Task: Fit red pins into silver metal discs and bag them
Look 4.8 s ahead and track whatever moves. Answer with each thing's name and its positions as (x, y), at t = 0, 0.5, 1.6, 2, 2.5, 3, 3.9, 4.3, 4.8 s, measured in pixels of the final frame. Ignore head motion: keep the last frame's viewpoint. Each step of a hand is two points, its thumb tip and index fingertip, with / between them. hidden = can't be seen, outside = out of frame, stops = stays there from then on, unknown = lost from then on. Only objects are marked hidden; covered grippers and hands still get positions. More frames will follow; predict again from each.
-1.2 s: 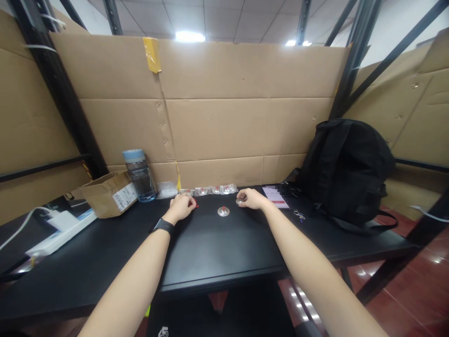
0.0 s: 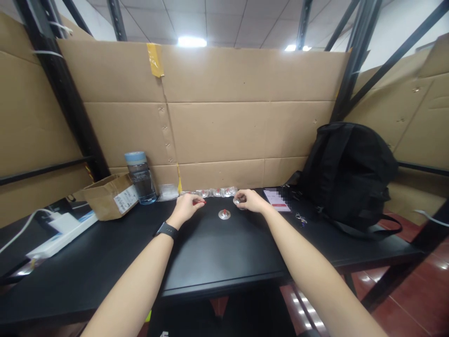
silver metal disc: (239, 198) (218, 197) (220, 198) (218, 197) stops
red pin: (204, 201) (212, 196) (218, 198) stops
left hand: (204, 204)/(205, 203) (214, 197)/(214, 199) (217, 200)/(217, 201) (216, 197)/(216, 199) (216, 199)/(216, 201) (214, 196)/(215, 198) stops
right hand: (238, 206)/(235, 199) (215, 204)/(218, 194) (217, 197)/(219, 201) (218, 199)/(221, 197) (217, 198)/(218, 198) (218, 199)/(218, 198) (216, 204)/(215, 193) (215, 201)/(213, 193) (217, 201)/(213, 196)

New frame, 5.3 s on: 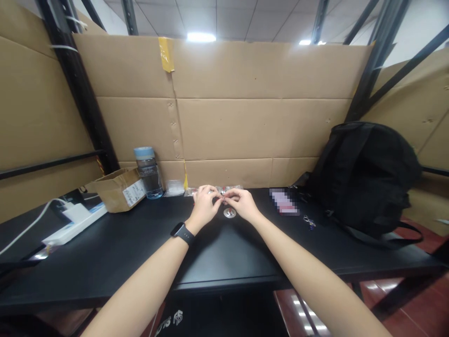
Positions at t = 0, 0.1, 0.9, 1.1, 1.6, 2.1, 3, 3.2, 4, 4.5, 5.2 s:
silver metal disc: (223, 197) (223, 198) (224, 196) (227, 197) (225, 199) (226, 202) (219, 206) (219, 201) (222, 202) (224, 204) (228, 196)
silver metal disc: (229, 213) (229, 213) (229, 213) (229, 213) (229, 213) (229, 213) (229, 213) (228, 202) (225, 203) (226, 205) (231, 197)
red pin: (222, 198) (222, 199) hidden hidden hidden hidden (217, 206) (218, 206) (219, 205) (219, 205) (224, 197)
small clear plastic bag: hidden hidden hidden hidden hidden hidden hidden hidden hidden (176, 190) (183, 180)
left hand: (221, 199)/(222, 201) (221, 199)/(222, 201) (221, 201)/(223, 200) (224, 209)/(225, 193) (226, 207)/(224, 196) (223, 208)/(223, 201) (218, 204)/(218, 207) (217, 200)/(217, 201) (222, 202)/(222, 203) (181, 201)/(183, 199) (186, 187)/(187, 176)
right hand: (223, 199)/(224, 197) (223, 199)/(224, 197) (226, 201)/(226, 194) (227, 201)/(228, 194) (226, 202)/(228, 194) (226, 204)/(227, 198) (231, 213)/(231, 212) (227, 203)/(229, 204) (224, 200)/(227, 199) (223, 200)/(225, 198) (227, 194)/(229, 191)

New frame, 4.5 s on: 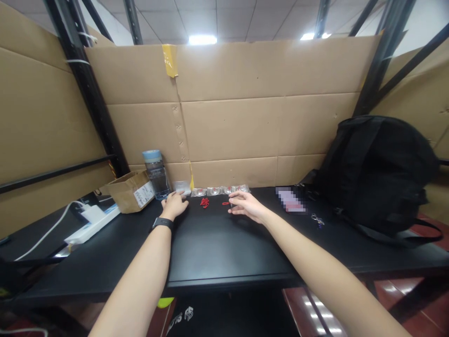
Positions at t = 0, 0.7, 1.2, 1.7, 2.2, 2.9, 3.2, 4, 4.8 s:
silver metal disc: (230, 203) (234, 195) (252, 186) (246, 192) (246, 204) (244, 207) (243, 206) hidden (231, 204)
silver metal disc: (232, 204) (236, 196) (253, 187) (248, 193) (247, 205) (245, 208) (244, 207) hidden (231, 205)
red pin: (225, 204) (230, 196) (238, 195) (246, 193) (245, 204) (245, 207) (243, 206) hidden hidden
small clear plastic bag: (182, 191) (189, 181) (238, 209) (236, 210) (232, 207) stops
left hand: (188, 201)/(189, 199) (192, 187)/(192, 177) (237, 220)/(239, 218) (238, 232)/(240, 219) (236, 231)/(242, 219) (235, 231)/(242, 221) (234, 231)/(241, 222) (233, 230)/(240, 222) (218, 208)/(225, 204)
right hand: (229, 200)/(231, 197) (233, 194)/(234, 191) (244, 188)/(246, 184) (243, 201)/(239, 190) (246, 216)/(242, 208) (240, 221)/(244, 212) (240, 220)/(239, 209) (235, 212)/(237, 201) (242, 203)/(237, 201)

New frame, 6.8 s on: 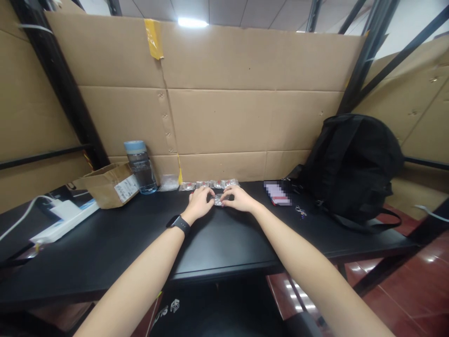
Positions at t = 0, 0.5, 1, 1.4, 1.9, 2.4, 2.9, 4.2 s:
silver metal disc: (218, 200) (220, 203) (220, 203) (217, 198) (221, 187) hidden hidden hidden
silver metal disc: (219, 201) (221, 204) (221, 203) (218, 198) (222, 187) hidden hidden hidden
small clear plastic bag: (218, 200) (220, 203) (220, 203) (217, 198) (220, 186) (214, 182) (225, 183) (229, 184)
left hand: (213, 200)/(214, 196) (213, 202)/(218, 202) (215, 208)/(217, 202) (211, 198)/(210, 201) (194, 186)/(194, 186) (179, 184)/(180, 182) (192, 197)/(195, 188) (199, 200)/(199, 201)
right hand: (222, 204)/(221, 202) (224, 205)/(223, 202) (225, 209)/(223, 202) (221, 203)/(223, 202) (225, 191)/(226, 193) (216, 183)/(220, 180) (228, 186)/(231, 182) (239, 200)/(237, 195)

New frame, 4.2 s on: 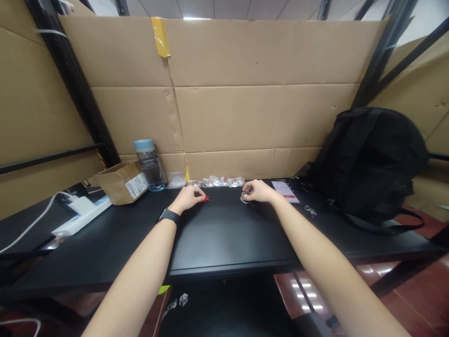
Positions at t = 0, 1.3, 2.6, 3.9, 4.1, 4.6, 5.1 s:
silver metal disc: (246, 197) (226, 186) (226, 189) (227, 204) stops
red pin: (206, 198) (219, 187) (226, 192) (229, 200) stops
silver metal disc: hidden hidden hidden (244, 193) (235, 184) (220, 188) (222, 188)
red pin: hidden hidden hidden (208, 196) (213, 190) (217, 192) (218, 190)
left hand: (206, 198)/(205, 199) (220, 186)/(222, 187) (224, 192)/(224, 193) (209, 194)/(208, 195) (215, 192)/(213, 192) (224, 192)/(221, 192) (224, 189)/(222, 190)
right hand: (246, 198)/(243, 193) (223, 192)/(224, 182) (227, 187)/(228, 192) (239, 195)/(238, 188) (231, 189)/(232, 183) (221, 195)/(222, 187) (223, 194)/(225, 185)

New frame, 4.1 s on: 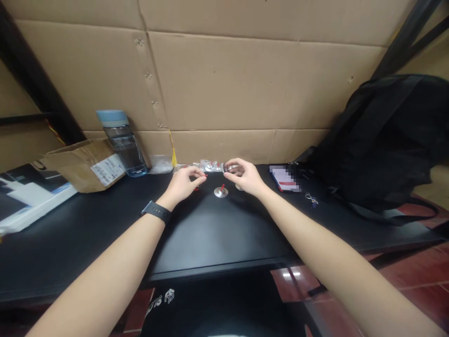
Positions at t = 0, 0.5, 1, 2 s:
silver metal disc: (230, 169) (212, 174) (215, 173) (214, 179)
left hand: (207, 178)/(204, 178) (217, 178)/(213, 179) (217, 174)/(215, 175) (208, 185)/(213, 180)
right hand: (226, 175)/(227, 167) (213, 182)/(215, 172) (216, 181)/(219, 170) (214, 182)/(218, 174)

